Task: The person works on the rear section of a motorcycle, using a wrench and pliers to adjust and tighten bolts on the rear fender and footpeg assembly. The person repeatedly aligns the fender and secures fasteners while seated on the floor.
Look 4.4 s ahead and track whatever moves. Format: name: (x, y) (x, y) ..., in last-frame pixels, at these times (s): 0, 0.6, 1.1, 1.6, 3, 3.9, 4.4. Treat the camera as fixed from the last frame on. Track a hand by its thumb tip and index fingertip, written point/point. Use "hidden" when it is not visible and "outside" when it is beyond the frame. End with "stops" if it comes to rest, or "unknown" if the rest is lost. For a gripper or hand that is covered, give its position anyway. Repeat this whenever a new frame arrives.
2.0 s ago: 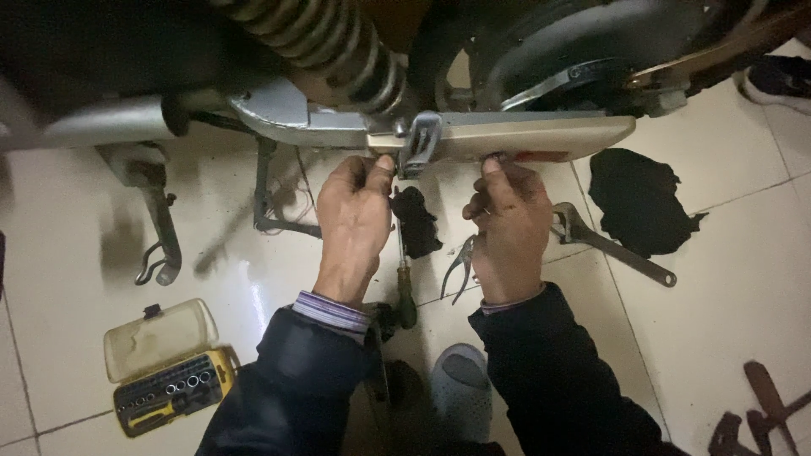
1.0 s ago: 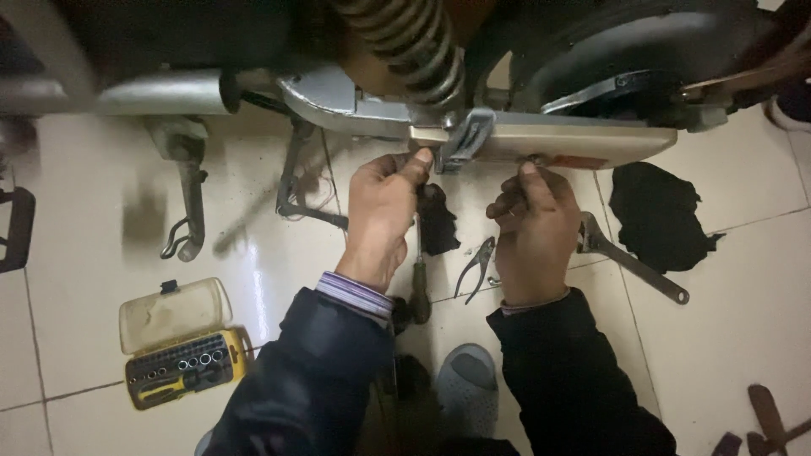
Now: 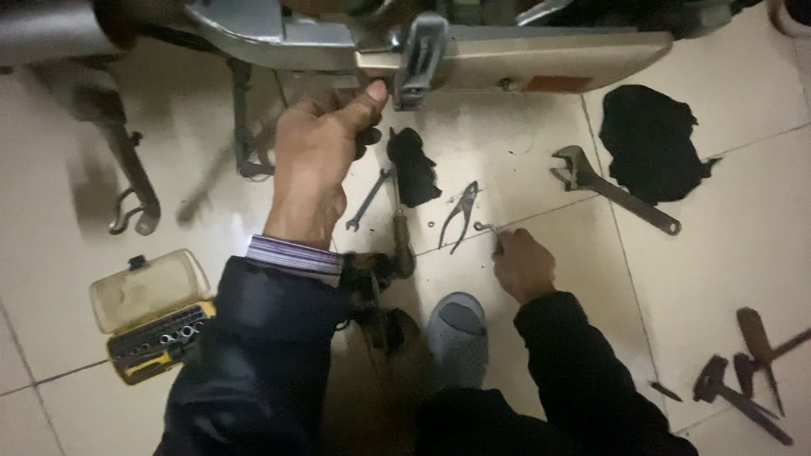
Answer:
offset ring wrench: (497, 236) (466, 200) (349, 169) (376, 105) (349, 78) (501, 223) (500, 259)
left hand: (381, 87)/(368, 103) (388, 123)/(374, 123) (385, 129)/(380, 141) (374, 132)/(373, 126) (314, 26)/(289, 12) (377, 83)/(383, 103) (364, 80)/(378, 100)
right hand: (495, 251)/(500, 252) (463, 221)/(456, 215) (368, 166)/(345, 155) (350, 158)/(336, 138) (335, 104)/(316, 90) (496, 230)/(502, 235) (506, 208)/(519, 210)

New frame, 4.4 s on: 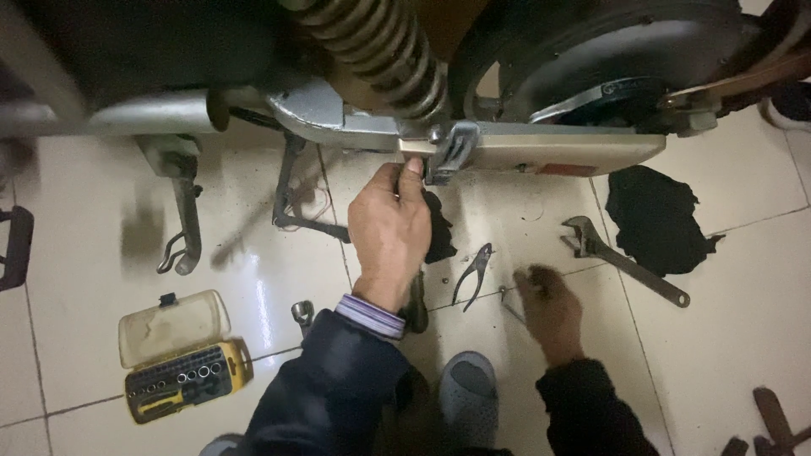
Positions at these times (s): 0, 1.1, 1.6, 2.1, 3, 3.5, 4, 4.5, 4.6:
folding metal footpeg: (454, 151) (439, 210) stops
offset ring wrench: (520, 318) (520, 318) (520, 318) (520, 318) (522, 315) (437, 262) (375, 216) (387, 201) (381, 198)
left hand: (408, 161)/(416, 175) (423, 158)/(415, 171) (415, 160)/(414, 172) (412, 165)/(408, 179) (417, 164)/(418, 178) (438, 253)/(411, 248) (346, 222)/(350, 221) (356, 205)/(340, 228) (345, 206)/(337, 222)
right hand: (521, 271)/(533, 273) (443, 253)/(448, 245) (579, 138)/(540, 154) (576, 131)/(549, 151) (515, 313)/(525, 308) (420, 280)/(414, 262) (405, 217)/(385, 200) (408, 201)/(383, 187) (405, 207)/(383, 197)

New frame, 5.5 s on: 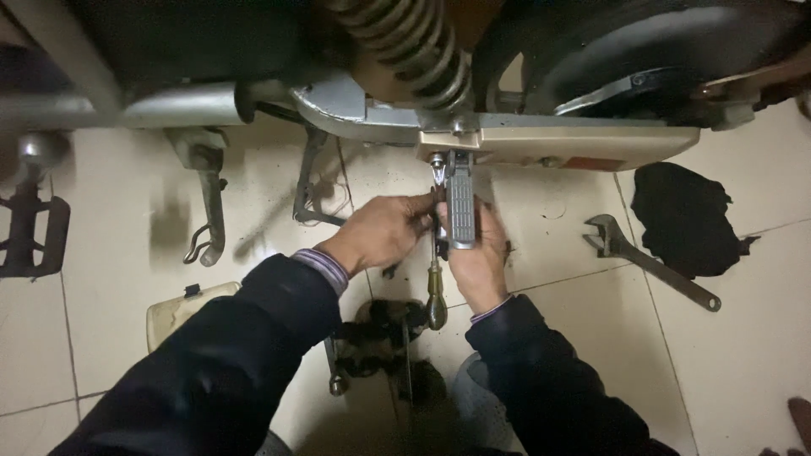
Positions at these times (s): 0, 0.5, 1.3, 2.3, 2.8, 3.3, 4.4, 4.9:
offset ring wrench: (438, 193) (434, 204) (424, 189) (425, 211) (436, 222) (444, 259) (568, 301) (568, 301)
left hand: (425, 218)/(443, 205) (440, 209)/(448, 200) (426, 192)/(427, 186) (439, 148)/(435, 162) (457, 148)/(443, 167) (435, 153)/(443, 171) (441, 151)/(434, 163) (439, 156)/(439, 167)
right hand: (435, 207)/(441, 202) (424, 231)/(425, 224) (376, 257)/(374, 245) (445, 258)/(434, 264) (423, 272)/(415, 257) (451, 296)/(450, 293) (668, 146)/(619, 173) (640, 122)/(613, 149)

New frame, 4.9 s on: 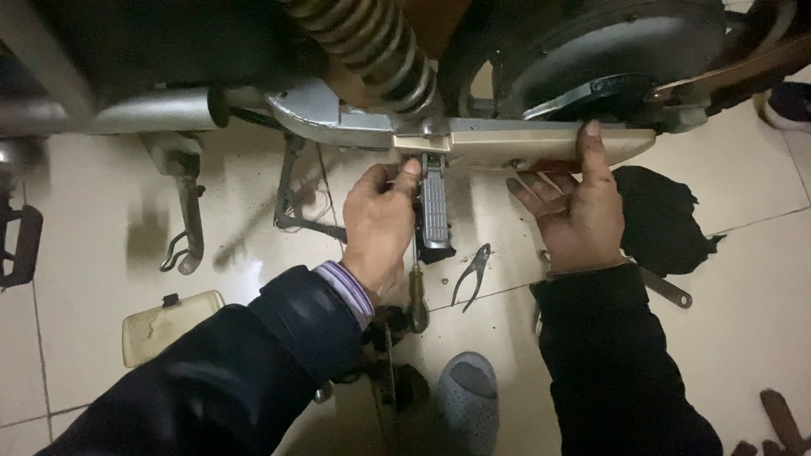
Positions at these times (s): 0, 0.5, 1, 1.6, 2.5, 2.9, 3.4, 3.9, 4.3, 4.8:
left hand: (413, 160)/(415, 170) (420, 152)/(412, 164) (403, 158)/(409, 171) (402, 160)/(408, 169) (399, 160)/(406, 165) (415, 132)/(418, 155) (421, 132)/(417, 150) stops
right hand: (598, 126)/(580, 153) (596, 129)/(580, 155) (596, 127)/(581, 154) (593, 125)/(580, 155) (599, 124)/(578, 153) (586, 126)/(580, 147) (591, 117)/(581, 143) (589, 107)/(562, 145) (559, 116)/(566, 144) (510, 116)/(519, 131)

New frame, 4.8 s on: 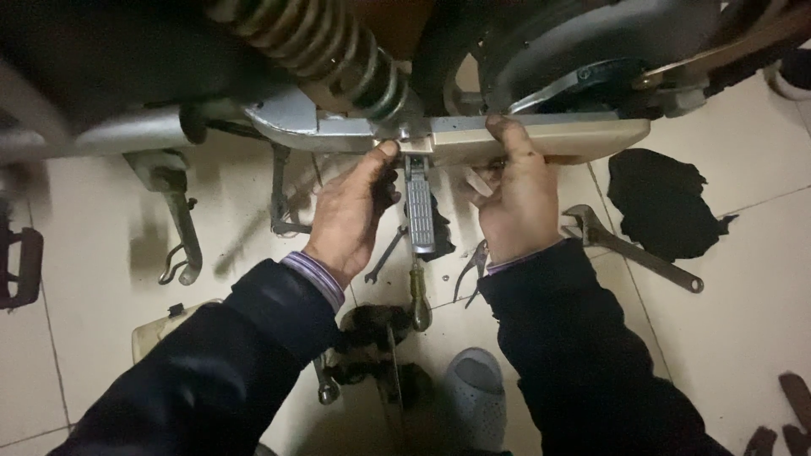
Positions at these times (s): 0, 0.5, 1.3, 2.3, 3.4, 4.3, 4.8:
beige plastic fender cover: (512, 142) (507, 139) (507, 143) (501, 144) (495, 141) stops
left hand: (400, 141)/(400, 156) (399, 138)/(401, 156) (390, 149)/(397, 149) (388, 152)/(398, 148) (361, 141)/(360, 193) (359, 144)/(387, 158) (389, 276)/(386, 274)
right hand: (487, 114)/(503, 127) (512, 122)/(501, 143) (515, 166)/(516, 121) (499, 170)/(504, 126) (478, 174)/(492, 117) (494, 163)/(487, 123) (494, 163)/(492, 121)

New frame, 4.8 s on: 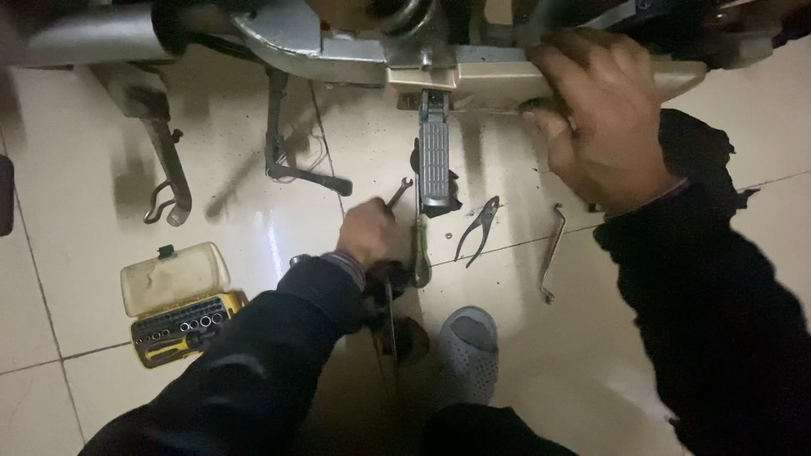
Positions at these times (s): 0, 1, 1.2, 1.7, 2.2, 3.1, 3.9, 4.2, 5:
beige plastic fender cover: (532, 86) (556, 80) (554, 78) (555, 85) (554, 81) (546, 80) (551, 84) (547, 83) (554, 89)
left hand: (394, 232)/(391, 230) (407, 63)/(351, 81) (421, 74)/(407, 82) (452, 74)/(427, 78) (445, 77)/(411, 80) (377, 69)/(392, 66) (378, 74)/(396, 85) (375, 75)/(393, 79) (381, 71)/(401, 83)
right hand: (529, 110)/(535, 56) (736, 64)/(679, 80) (716, 41)/(693, 78) (681, 48)/(704, 72) (664, 51)/(691, 66) (621, 48)/(627, 62) (631, 53)/(628, 70) (624, 51)/(634, 82) (610, 61)/(607, 94)

